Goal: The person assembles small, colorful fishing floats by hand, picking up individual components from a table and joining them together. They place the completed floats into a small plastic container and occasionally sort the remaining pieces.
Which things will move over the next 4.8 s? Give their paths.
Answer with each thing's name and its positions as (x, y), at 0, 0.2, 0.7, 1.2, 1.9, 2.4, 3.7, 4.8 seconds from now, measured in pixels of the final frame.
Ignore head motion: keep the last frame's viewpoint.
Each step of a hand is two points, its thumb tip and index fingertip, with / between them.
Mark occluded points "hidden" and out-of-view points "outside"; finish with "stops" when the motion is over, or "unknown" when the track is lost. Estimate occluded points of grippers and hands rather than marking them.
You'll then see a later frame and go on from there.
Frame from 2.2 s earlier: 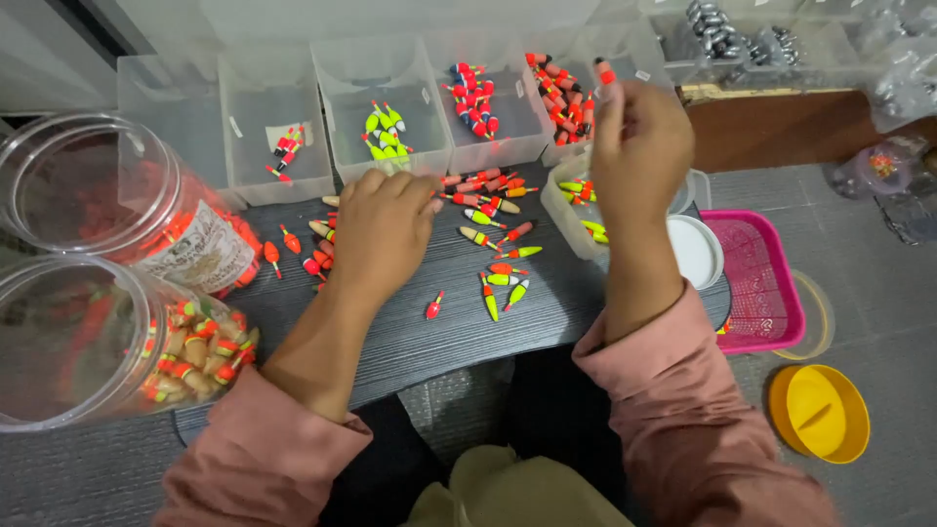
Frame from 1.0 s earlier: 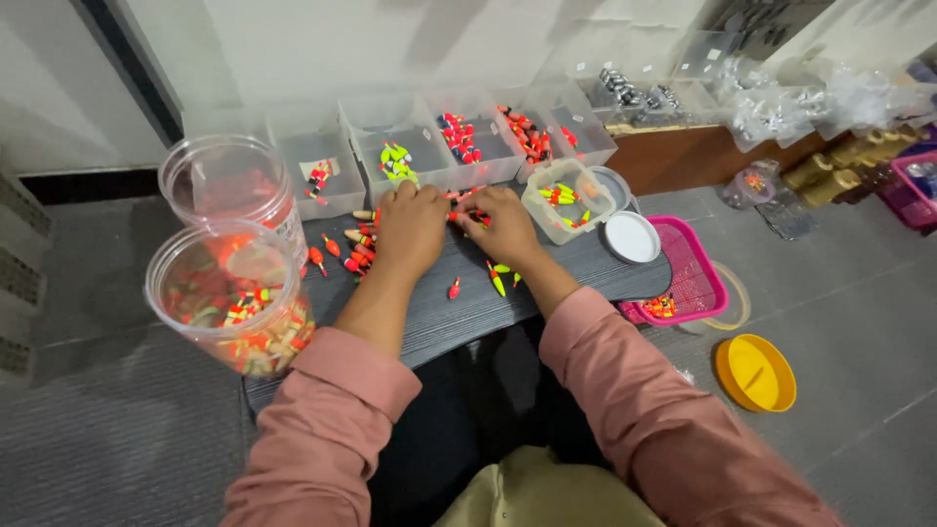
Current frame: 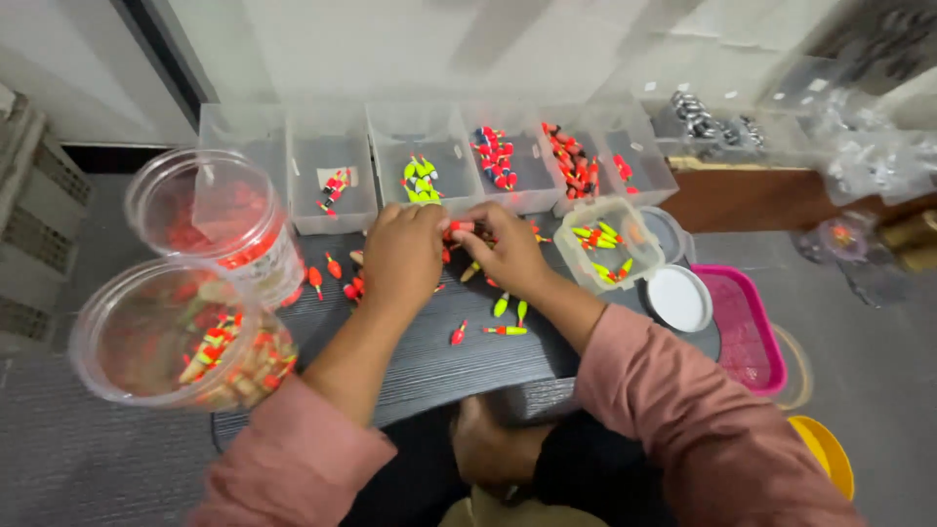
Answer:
pink and red float with black tip: (460, 227) (463, 230) (464, 224) (460, 219) (594, 126) hidden hidden hidden
pink and red float with black tip: hidden hidden hidden hidden hidden hidden (481, 222) (582, 152)
left hand: (447, 223)/(441, 224) (452, 220)/(448, 222) (453, 218)/(446, 227) (439, 212)/(436, 222) (469, 242)/(468, 235) (466, 267)/(467, 243) (467, 230)/(464, 228) (463, 242)/(450, 232)
right hand: (456, 236)/(462, 217) (457, 229)/(459, 229) (474, 224)/(470, 221) (470, 232)/(475, 207) (607, 139)/(624, 125) (513, 244)/(506, 243) (492, 223)/(487, 207) (584, 153)/(584, 152)

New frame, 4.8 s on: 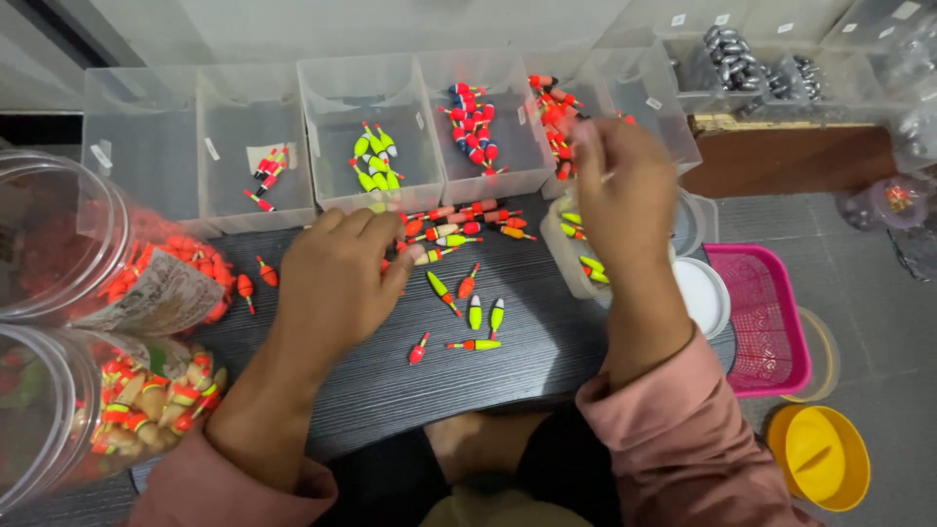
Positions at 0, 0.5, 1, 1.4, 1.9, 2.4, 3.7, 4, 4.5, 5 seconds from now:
left hand: (415, 253)/(399, 238) (380, 282)/(384, 256) (405, 230)/(417, 205) (396, 219)/(403, 202) (419, 234)/(413, 220) (408, 225)/(419, 222) (406, 238)/(416, 211) (410, 239)/(419, 217) (417, 241)/(424, 220) (420, 242)/(428, 238)
right hand: (578, 134)/(579, 131) (515, 165)/(509, 151) (419, 271)/(434, 230) (424, 248)/(425, 238) (439, 231)/(429, 232) (441, 228)/(433, 227) (508, 205)/(512, 200) (506, 228)/(511, 208) (478, 239)/(479, 214) (430, 248)/(425, 231)

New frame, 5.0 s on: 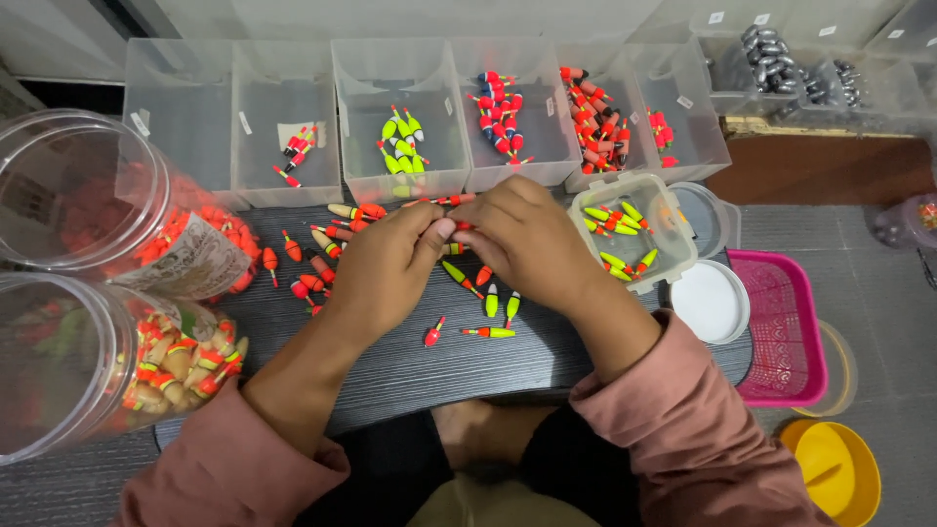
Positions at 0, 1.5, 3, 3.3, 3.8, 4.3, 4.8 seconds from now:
pink and red float with black tip: hidden hidden (471, 210) (454, 213) stops
left hand: (447, 226)/(453, 223) (453, 217)/(458, 235) (439, 219)/(448, 197) (436, 211)/(435, 195) (436, 214)/(440, 205) (437, 211)/(448, 196) (434, 213)/(442, 202)
right hand: (456, 232)/(452, 216) (482, 207)/(465, 186) (496, 215)/(497, 211) (477, 216)/(474, 204) (474, 218)/(472, 221) (474, 216)/(469, 216) (473, 213)/(472, 210)

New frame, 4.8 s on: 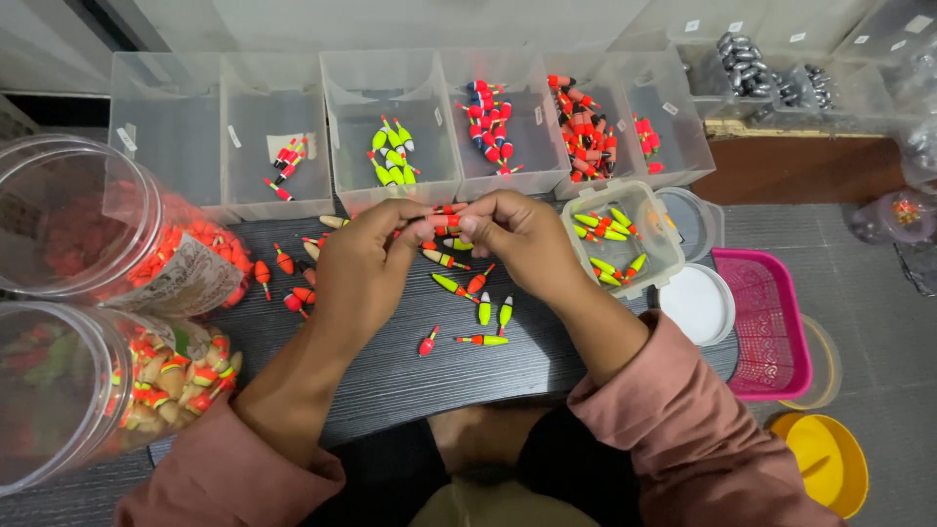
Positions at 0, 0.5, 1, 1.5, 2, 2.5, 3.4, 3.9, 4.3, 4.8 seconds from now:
pink and red float with black tip: (444, 222) (568, 134) hidden hidden hidden hidden hidden hidden hidden hidden
pink and red float with black tip: hidden (495, 205) (479, 212) (463, 218) (445, 225) (442, 221) (445, 220) (447, 214) (617, 91) hidden
left hand: (424, 223)/(433, 211) (417, 227)/(412, 207) (411, 235)/(407, 212) (440, 235)/(443, 205) (444, 232)/(445, 238) (430, 217)/(438, 225) (435, 220)/(440, 220) (434, 221)/(437, 206) (397, 218)/(399, 208) (401, 238)/(406, 215)
right hand: (464, 221)/(462, 217) (578, 143)/(581, 136) (488, 216)/(484, 203) (474, 211)/(474, 199) (464, 223)/(459, 218) (462, 223)/(455, 221) (463, 214)/(454, 223) (467, 217)/(458, 222) (633, 122)/(635, 115) (463, 225)/(448, 207)

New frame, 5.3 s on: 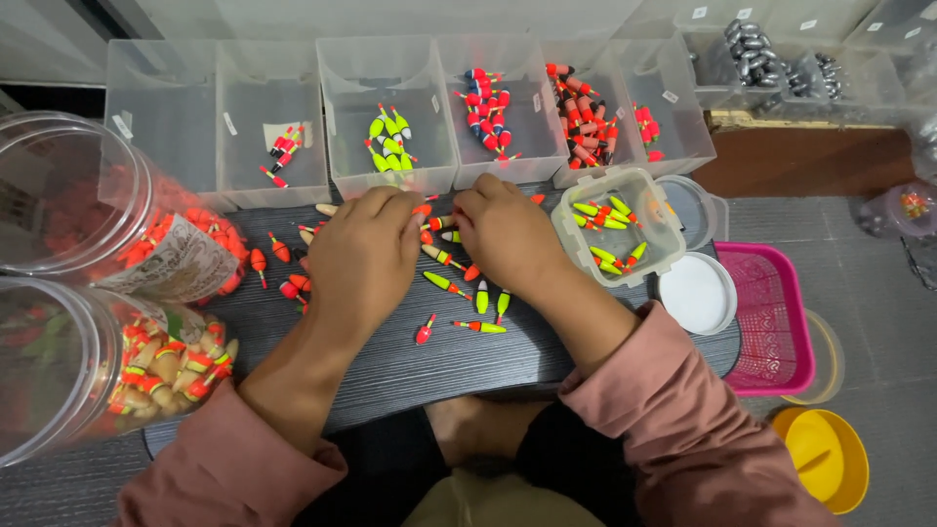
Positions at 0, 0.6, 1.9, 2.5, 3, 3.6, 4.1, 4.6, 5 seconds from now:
pink and red float with black tip: hidden (443, 212) (443, 210) (470, 184) (588, 121) hidden hidden hidden hidden
left hand: (418, 221)/(416, 203) (435, 227)/(434, 206) (431, 211)/(428, 212) (435, 217)/(430, 204) (392, 225)/(407, 200) (410, 233)/(413, 206) (418, 219)/(424, 199) (436, 216)/(433, 203) (429, 207)/(426, 200)
right hand: (459, 219)/(459, 207) (458, 208)/(454, 203) (467, 206)/(457, 220) (495, 191)/(482, 190) (583, 136)/(586, 117) (449, 229)/(447, 203) (454, 220)/(444, 205) (453, 206)/(447, 225) (455, 204)/(456, 235)

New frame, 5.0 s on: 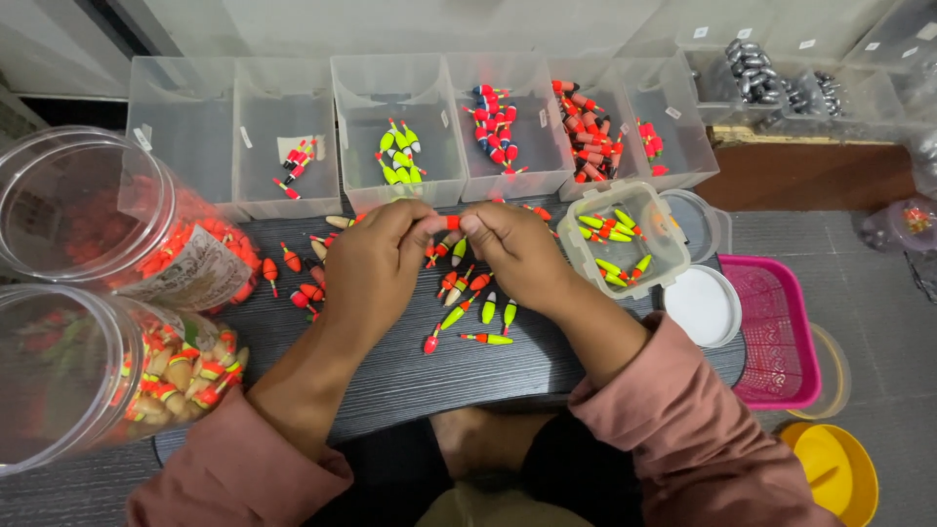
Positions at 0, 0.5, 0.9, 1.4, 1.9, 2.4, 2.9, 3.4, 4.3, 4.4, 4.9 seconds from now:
pink and red float with black tip: (445, 222) (443, 217) (455, 217) (608, 111) hidden hidden hidden hidden hidden hidden hidden
orange float with black tip: (542, 224) (542, 224) (542, 224) (542, 224) (542, 224) (464, 226) (460, 221) (467, 224) (703, 215) (697, 226) (709, 225)
left hand: (439, 220)/(436, 213) (453, 228)/(439, 199) (443, 228)/(444, 206) (448, 238)/(447, 218) (443, 234)/(443, 220) (445, 230)/(436, 226) (445, 221)/(438, 216) (454, 225)/(447, 217) (453, 229)/(449, 202) (448, 228)/(446, 207) (426, 223)/(428, 209)
right hand: (465, 217)/(464, 247) (470, 208)/(466, 248) (476, 208)/(466, 239) (634, 128)/(622, 130) (545, 222)/(551, 214) (469, 233)/(478, 224) (486, 223)/(449, 212) (490, 221)/(457, 206) (719, 226)/(709, 208) (711, 223)/(708, 202) (501, 227)/(490, 211)

